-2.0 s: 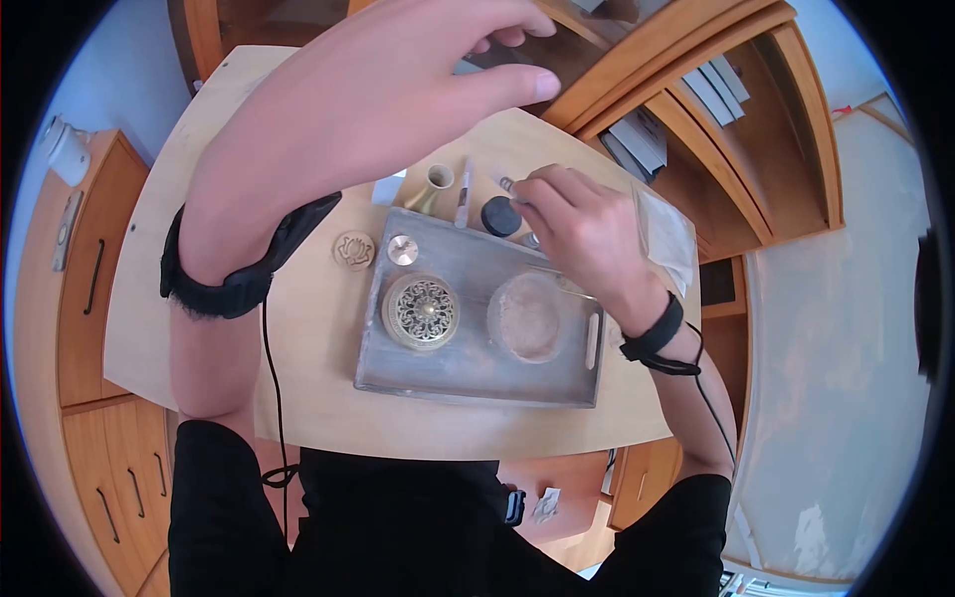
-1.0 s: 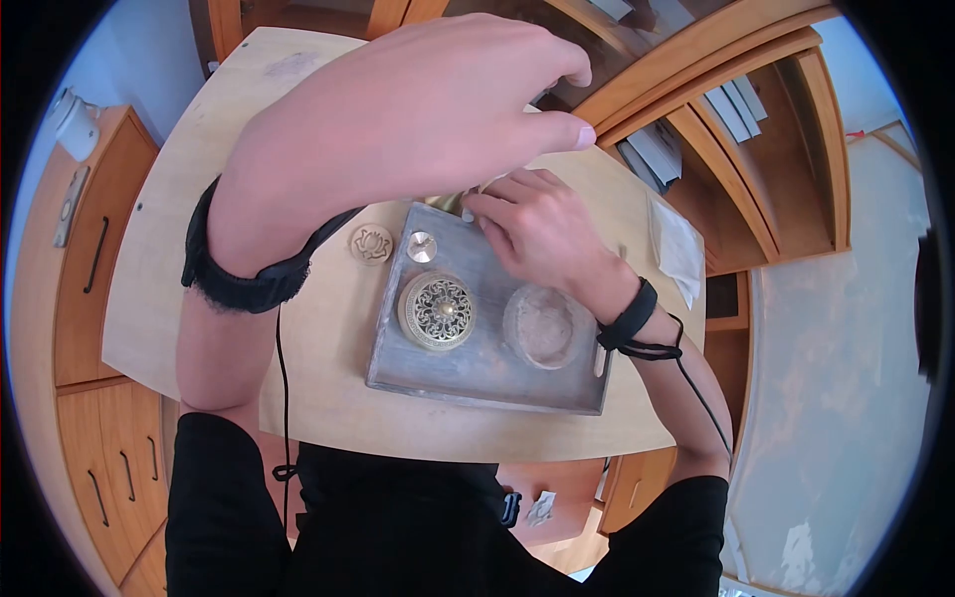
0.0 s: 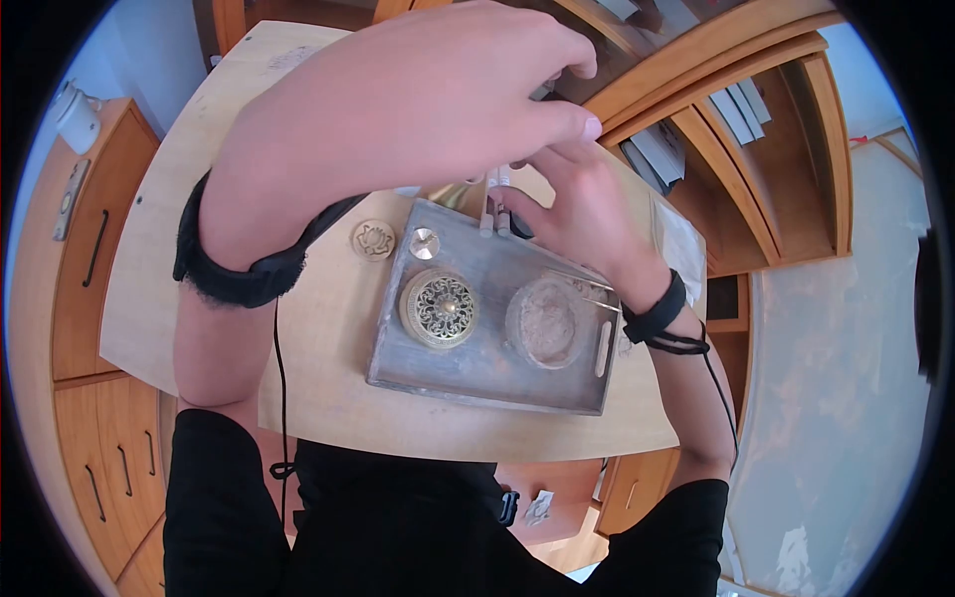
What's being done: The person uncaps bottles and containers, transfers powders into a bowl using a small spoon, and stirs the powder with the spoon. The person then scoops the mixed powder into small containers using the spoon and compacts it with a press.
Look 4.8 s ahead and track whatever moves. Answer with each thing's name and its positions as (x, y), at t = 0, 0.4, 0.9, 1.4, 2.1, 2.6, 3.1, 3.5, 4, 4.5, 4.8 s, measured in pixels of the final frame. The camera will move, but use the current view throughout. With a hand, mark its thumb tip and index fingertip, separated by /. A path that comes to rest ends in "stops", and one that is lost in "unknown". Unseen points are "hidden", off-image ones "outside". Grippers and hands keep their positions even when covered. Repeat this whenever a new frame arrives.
small brass vase: (454, 193) (461, 193) (546, 167) (650, 176) (573, 280) (563, 311) (524, 328) (504, 342) (534, 324) (540, 313) (515, 337)
long thin brass spoon: (594, 300) (594, 300) (594, 300) (594, 300) (587, 301) (617, 289) (618, 274) (595, 285) (618, 283) (619, 282) (594, 289)
left hand: (616, 138)/(555, 104) (605, 131)/(545, 100) (575, 138)/(571, 88) (606, 204)/(601, 169) (567, 303)/(561, 282) (566, 349)/(560, 312) (533, 353)/(523, 323) (517, 363)/(515, 337) (546, 348)/(534, 317) (544, 340)/(541, 308) (526, 360)/(518, 332)
right hand: (503, 199)/(510, 167) (472, 203)/(471, 167) (541, 179)/(556, 142) (638, 189)/(651, 145) (624, 311)/(623, 309) (662, 277)/(654, 281) (676, 250)/(651, 262) (649, 255)/(628, 274) (681, 256)/(659, 268) (678, 258)/(655, 271) (644, 257)/(623, 276)

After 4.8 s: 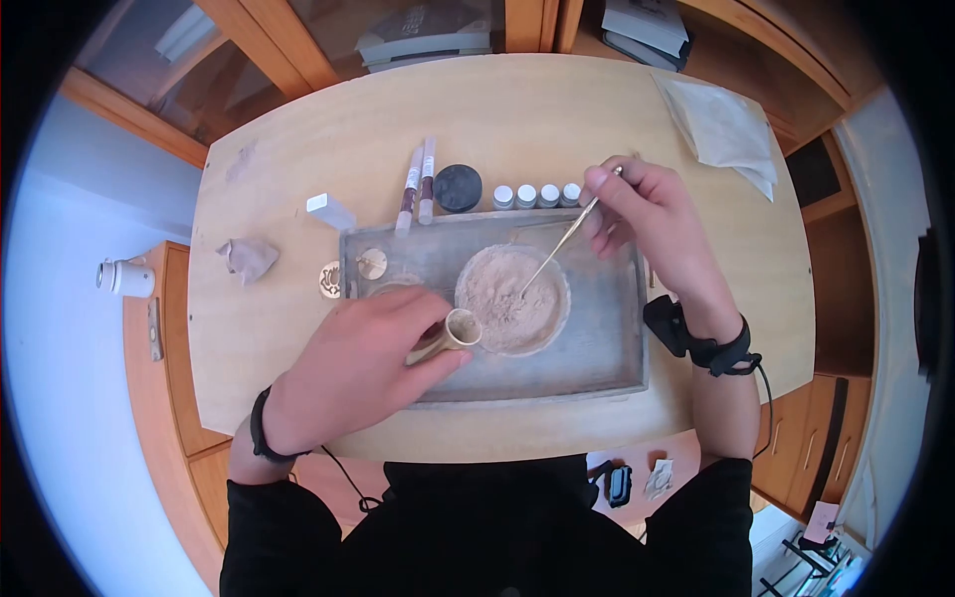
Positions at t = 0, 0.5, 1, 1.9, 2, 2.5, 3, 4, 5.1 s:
small brass vase: (443, 337) (461, 325) stops
long thin brass spoon: (570, 233) (568, 242) (575, 235) (580, 238) (577, 241) (555, 271) (585, 236) (582, 241) (575, 250)
left hand: (456, 361)/(436, 333) (471, 346)/(446, 319) (462, 346)/(442, 316) stops
right hand: (591, 167)/(583, 204) (629, 170)/(599, 202) (611, 161)/(600, 197) (603, 171)/(597, 205) (613, 162)/(603, 197) (605, 231)/(586, 242) (633, 175)/(619, 202) (630, 175)/(615, 204) (654, 169)/(629, 195)

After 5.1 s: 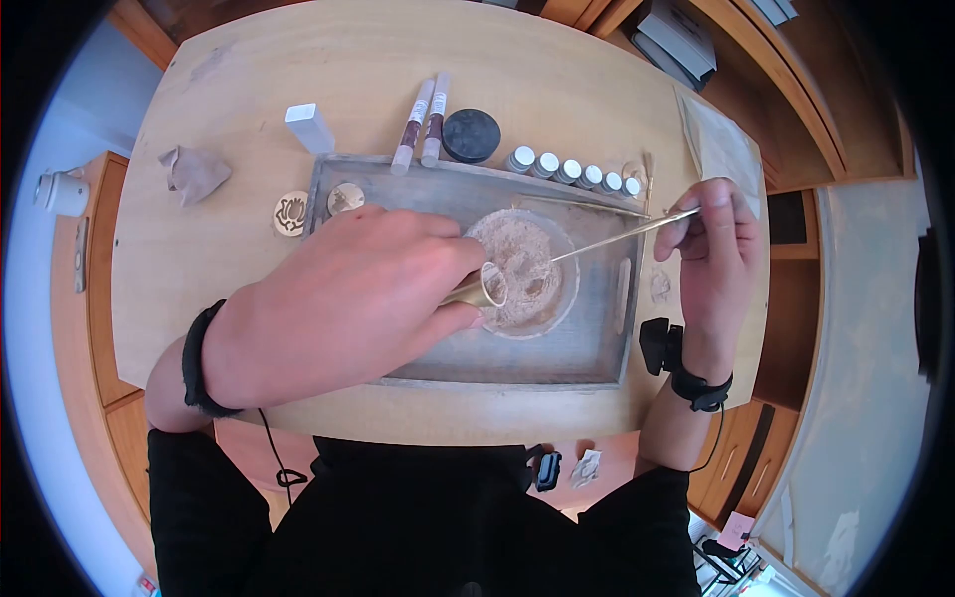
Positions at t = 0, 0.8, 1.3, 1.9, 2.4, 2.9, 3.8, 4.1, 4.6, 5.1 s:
long thin brass spoon: (612, 240) (614, 233) (615, 233) (600, 249) (609, 228) (613, 239) (603, 273) (632, 227) (619, 231) (607, 224)
right hand: (711, 187)/(674, 200) (684, 184)/(652, 203) (729, 201)/(688, 214) (707, 204)/(667, 217) (660, 185)/(636, 204) (733, 205)/(698, 223) (653, 271)/(652, 260) (704, 204)/(692, 199) (715, 190)/(691, 198) (675, 188)/(659, 193)

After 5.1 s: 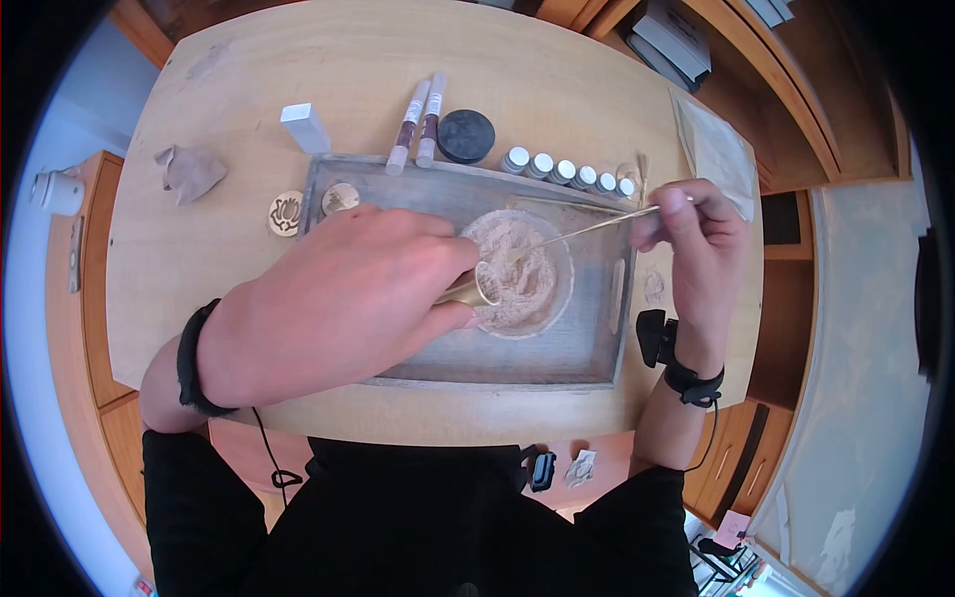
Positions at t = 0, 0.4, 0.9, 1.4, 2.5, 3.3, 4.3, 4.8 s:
long thin brass spoon: (601, 225) (613, 239) (603, 220) (595, 254) (616, 220) (610, 225) (598, 242) (607, 256)
right hand: (669, 190)/(653, 194) (710, 196)/(685, 205) (654, 195)/(642, 193) (688, 215)/(667, 219) (692, 186)/(674, 191) (697, 198)/(679, 200) (651, 203)/(639, 203) (698, 233)/(677, 231)

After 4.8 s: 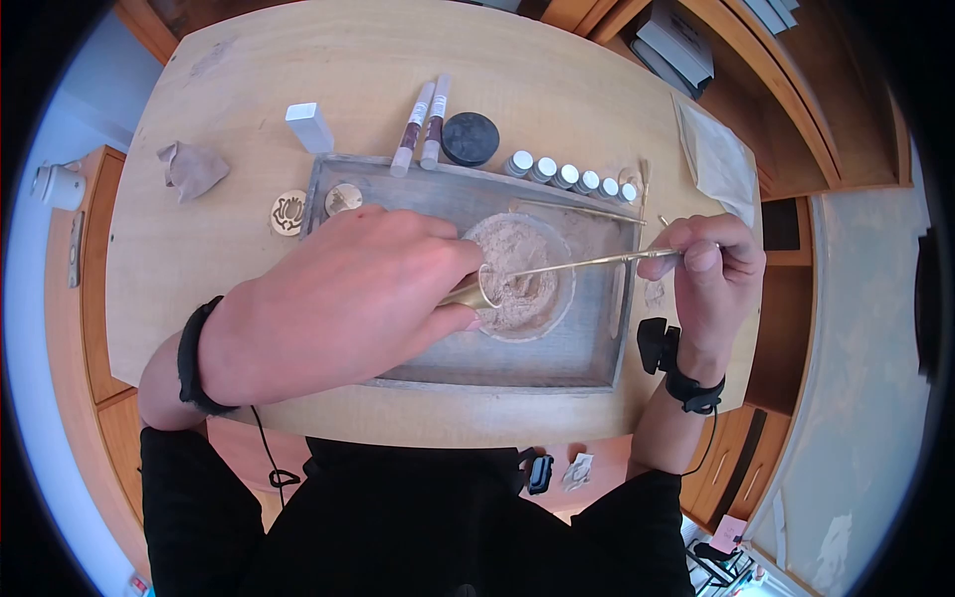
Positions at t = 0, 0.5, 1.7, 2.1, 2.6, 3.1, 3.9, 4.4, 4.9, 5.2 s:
long thin brass spoon: (609, 260) (600, 247) (607, 246) (620, 232) (612, 248) (613, 245) (598, 242) (595, 266) (596, 241) (618, 242)
right hand: (699, 238)/(678, 236) (650, 207)/(636, 211) (702, 207)/(680, 216) (719, 196)/(698, 208) (711, 196)/(686, 213) (736, 225)/(716, 227) (642, 203)/(623, 213) (689, 254)/(659, 248) (647, 204)/(629, 213) (718, 205)/(685, 214)

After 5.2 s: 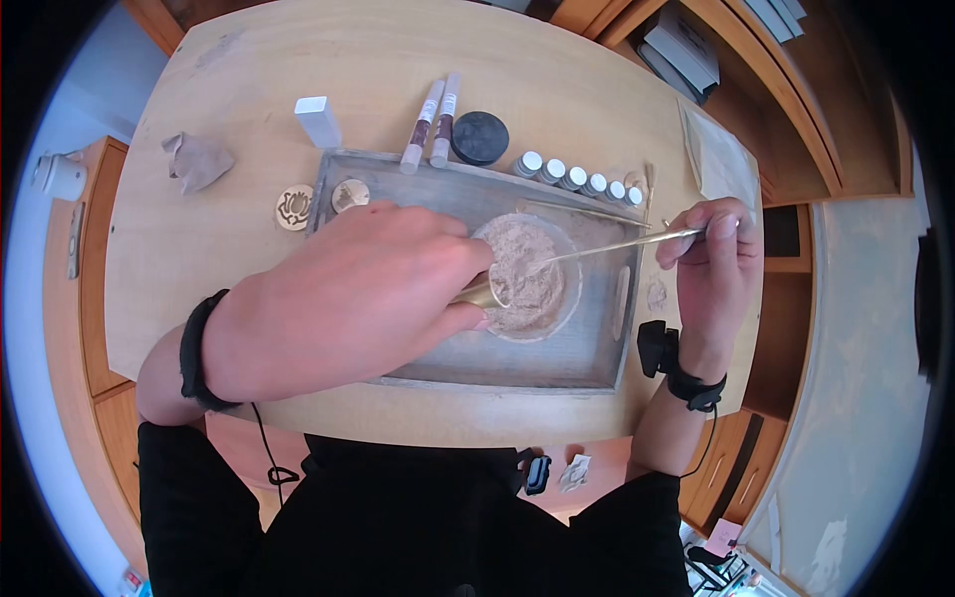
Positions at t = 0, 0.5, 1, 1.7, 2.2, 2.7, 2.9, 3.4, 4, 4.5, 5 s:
small brass vase: (477, 292) (478, 292) (477, 292) (470, 307) (433, 311) (460, 304) (463, 302) (462, 303) (463, 305) (465, 306) (471, 301)
long thin brass spoon: (627, 245) (608, 246) (603, 269) (641, 230) (640, 236) (606, 249) (625, 244) (626, 247) (603, 264) (600, 249) (600, 267)
right hand: (726, 211)/(693, 218) (649, 209)/(634, 221) (696, 262)/(665, 255) (752, 227)/(719, 228) (733, 220)/(704, 226) (646, 209)/(629, 220) (697, 204)/(670, 216) (714, 226)/(692, 230) (710, 223)/(677, 233) (648, 210)/(631, 223) (709, 226)/(682, 235)

